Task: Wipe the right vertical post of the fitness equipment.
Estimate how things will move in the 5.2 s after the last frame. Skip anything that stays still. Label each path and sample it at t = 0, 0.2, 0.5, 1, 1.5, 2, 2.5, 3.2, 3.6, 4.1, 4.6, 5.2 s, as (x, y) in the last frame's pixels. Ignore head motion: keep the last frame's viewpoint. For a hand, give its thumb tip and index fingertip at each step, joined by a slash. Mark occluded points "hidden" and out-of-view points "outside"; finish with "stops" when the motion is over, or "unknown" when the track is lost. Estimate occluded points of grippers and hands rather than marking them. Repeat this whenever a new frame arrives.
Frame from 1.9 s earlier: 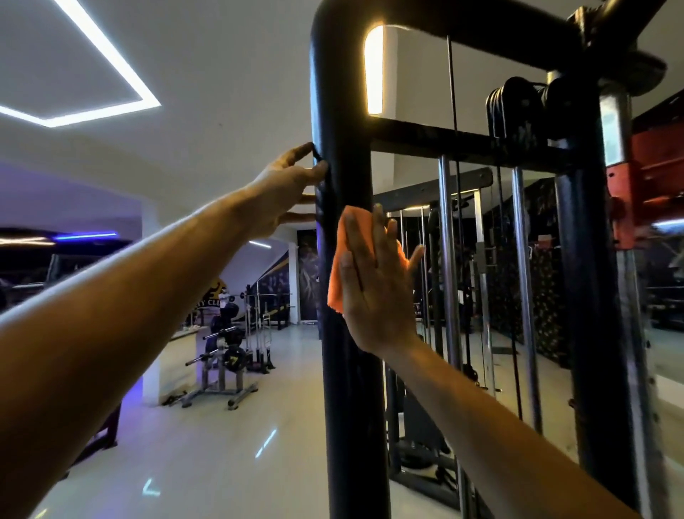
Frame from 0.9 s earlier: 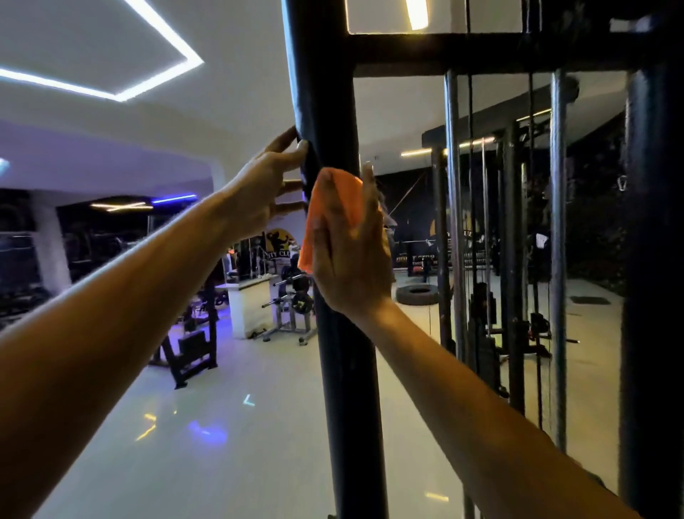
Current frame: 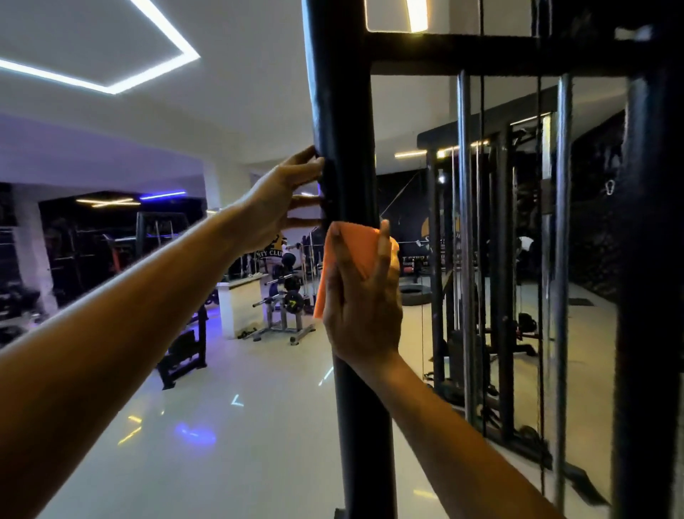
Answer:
orange cleaning cloth: (357, 259) (355, 242) (353, 277) (356, 284) (355, 292) (361, 347) (365, 394) (366, 418) (367, 418) (368, 435) (371, 487) outside
left hand: (322, 165)/(324, 150) (327, 177)/(320, 164) (326, 209)/(326, 197) (327, 228)/(334, 220) (323, 236)/(338, 234) (333, 277)/(338, 264) (340, 326)/(341, 316) (339, 373)/(352, 375) (339, 378)/(351, 374) (322, 405)/(337, 404) (342, 452)/(350, 445) (342, 457)/(351, 446)
right hand: (328, 268)/(345, 226) (329, 256)/(345, 215) (337, 283)/(350, 244) (338, 292)/(353, 253) (337, 297)/(354, 257) (342, 357)/(362, 315) (352, 408)/(372, 365) (343, 436)/(367, 394) (350, 430)/(373, 392) (352, 446)/(380, 408) (351, 500)/(379, 458) outside

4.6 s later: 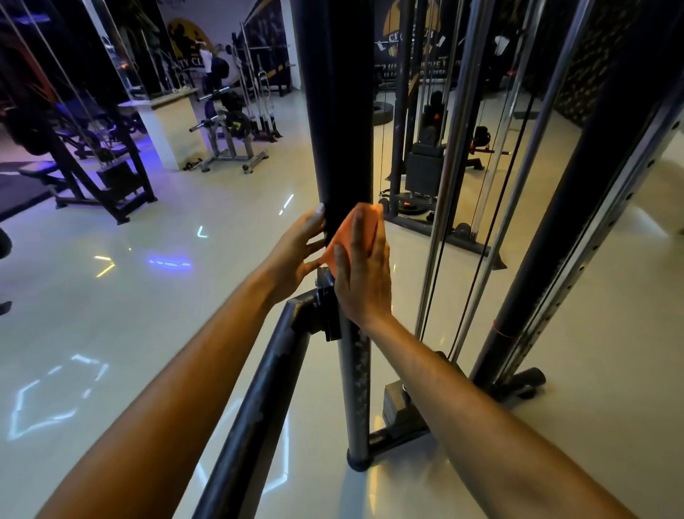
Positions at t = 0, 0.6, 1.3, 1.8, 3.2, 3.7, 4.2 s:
orange cleaning cloth: (354, 235) (358, 282) (360, 276) (365, 299) (368, 346) stops
left hand: (325, 209)/(331, 209) (325, 214)/(331, 212) (328, 245)/(326, 236) (335, 326)/(335, 325) (331, 342)/(340, 329) (338, 345)/(346, 334) (337, 344)/(346, 335)
right hand: (336, 248)/(362, 211) (338, 302)/(353, 266) (343, 295)/(365, 256) (353, 316)/(373, 281) (363, 350)/(370, 334) (368, 348)/(371, 328) (364, 345)/(374, 323)

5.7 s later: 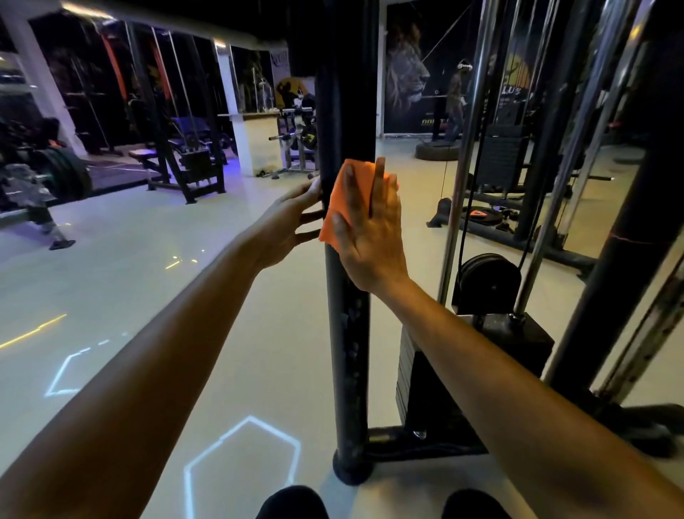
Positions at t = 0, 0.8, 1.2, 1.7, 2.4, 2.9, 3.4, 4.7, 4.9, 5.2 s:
orange cleaning cloth: (356, 200) (351, 239) (352, 252) (353, 287) (355, 295) (353, 327) (353, 355) (352, 381) stops
left hand: (322, 184)/(335, 183) (302, 189)/(328, 192) (300, 195)/(328, 196) (315, 215)/(328, 212) (327, 241)/(338, 242) (329, 279)/(339, 274) (320, 296)/(332, 287) (333, 350)/(342, 346) stops
right hand: (334, 214)/(356, 171) (328, 251)/(343, 210) (330, 264)/(344, 225) (336, 295)/(356, 257) (337, 309)/(353, 276) (336, 340)/(354, 311) (341, 366)/(353, 334) (338, 388)/(349, 360) (337, 397)/(351, 369) (339, 388)/(355, 361)

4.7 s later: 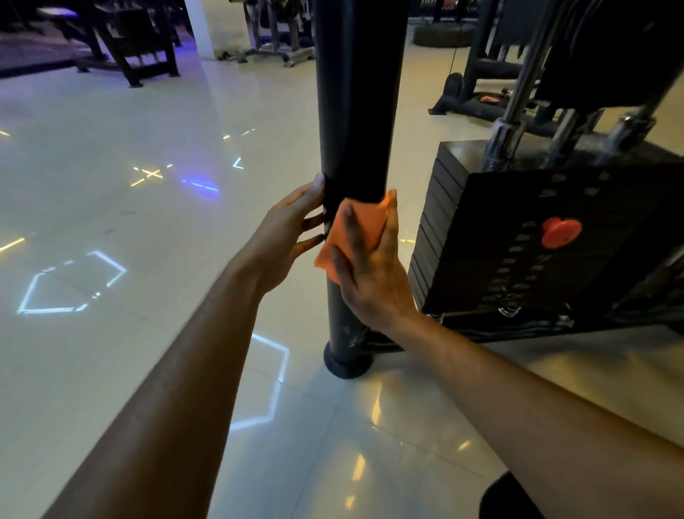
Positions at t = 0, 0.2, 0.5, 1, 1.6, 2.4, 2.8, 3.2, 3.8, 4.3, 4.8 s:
orange cleaning cloth: (355, 233) (357, 239) (356, 231) (357, 257) (362, 311) (363, 312) (362, 323) (364, 328) (369, 330) (390, 318) (397, 333)
left hand: (322, 178)/(336, 183) (321, 181)/(334, 182) (323, 184)/(337, 188) (325, 207)/(337, 211) (333, 279)/(340, 274) (337, 294)/(343, 285) (333, 300)/(339, 294) (332, 303)/(342, 298) (332, 304)/(343, 299) (344, 315)/(339, 306) (346, 327)/(334, 311)
right hand: (331, 246)/(351, 198) (329, 261)/(354, 212) (333, 246)/(361, 198) (337, 271)/(362, 228) (347, 333)/(362, 291) (342, 329)/(371, 288) (335, 335)/(376, 296) (343, 338)/(379, 302) (351, 350)/(379, 308) (390, 337)/(387, 302) (391, 341)/(400, 314)

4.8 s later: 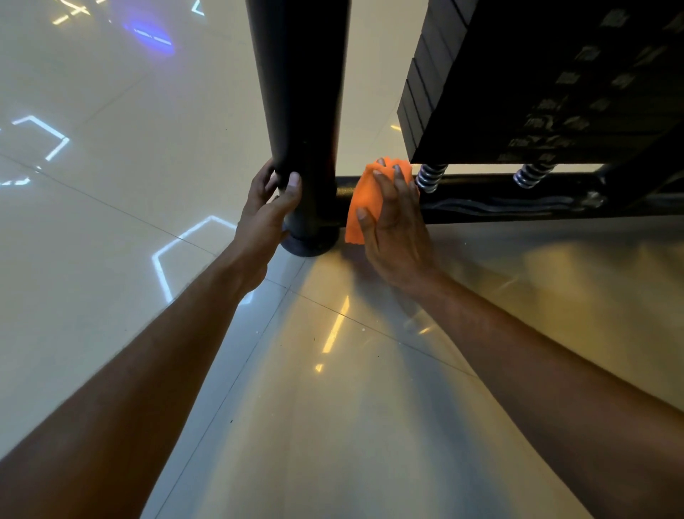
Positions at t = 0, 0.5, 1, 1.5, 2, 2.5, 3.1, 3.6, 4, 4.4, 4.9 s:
orange cleaning cloth: (375, 196) (369, 196) (360, 193) (375, 195) (373, 192) (369, 182) (450, 224) (475, 191) (471, 191) (483, 193) (463, 197)
left hand: (297, 175)/(284, 154) (296, 177)/(280, 157) (304, 183)/(283, 162) (302, 181)/(281, 160) (304, 180)/(282, 161) (306, 180)/(283, 165) (375, 202)/(371, 212) (388, 190)/(391, 172) (388, 193)/(394, 171) (401, 198)/(398, 170) (416, 201)/(405, 173)
right hand: (364, 207)/(381, 169) (346, 216)/(355, 176) (350, 205)/(358, 170) (355, 216)/(374, 179) (340, 207)/(360, 174) (333, 201)/(347, 164) (442, 235)/(439, 205) (453, 197)/(482, 174) (442, 200)/(473, 174) (454, 206)/(472, 173) (442, 214)/(450, 179)

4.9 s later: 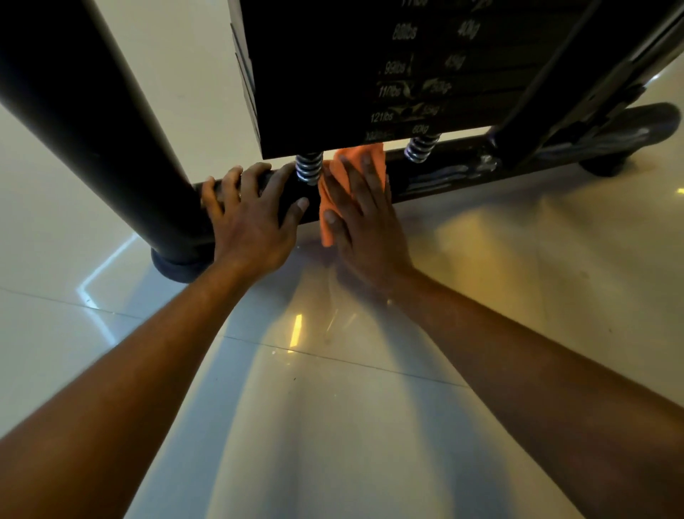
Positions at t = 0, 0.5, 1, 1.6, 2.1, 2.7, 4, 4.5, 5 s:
orange cleaning cloth: (352, 185) (371, 180) (434, 213) (457, 167) (468, 161) (471, 158) (464, 167) (475, 157) (492, 169)
left hand: (299, 199)/(284, 167) (289, 203)/(283, 166) (369, 247)/(356, 199) (379, 179)/(372, 159) (401, 172)/(386, 147) (391, 159)/(385, 147) (415, 183)/(393, 144) (415, 182)/(395, 143) (406, 207)/(394, 152)
right hand: (333, 207)/(333, 167) (349, 205)/(355, 159) (419, 220)/(410, 197) (432, 177)/(452, 139) (431, 181)/(455, 149) (440, 173)/(466, 140) (443, 164)/(460, 132) (453, 160)/(462, 133) (474, 189)/(482, 151)

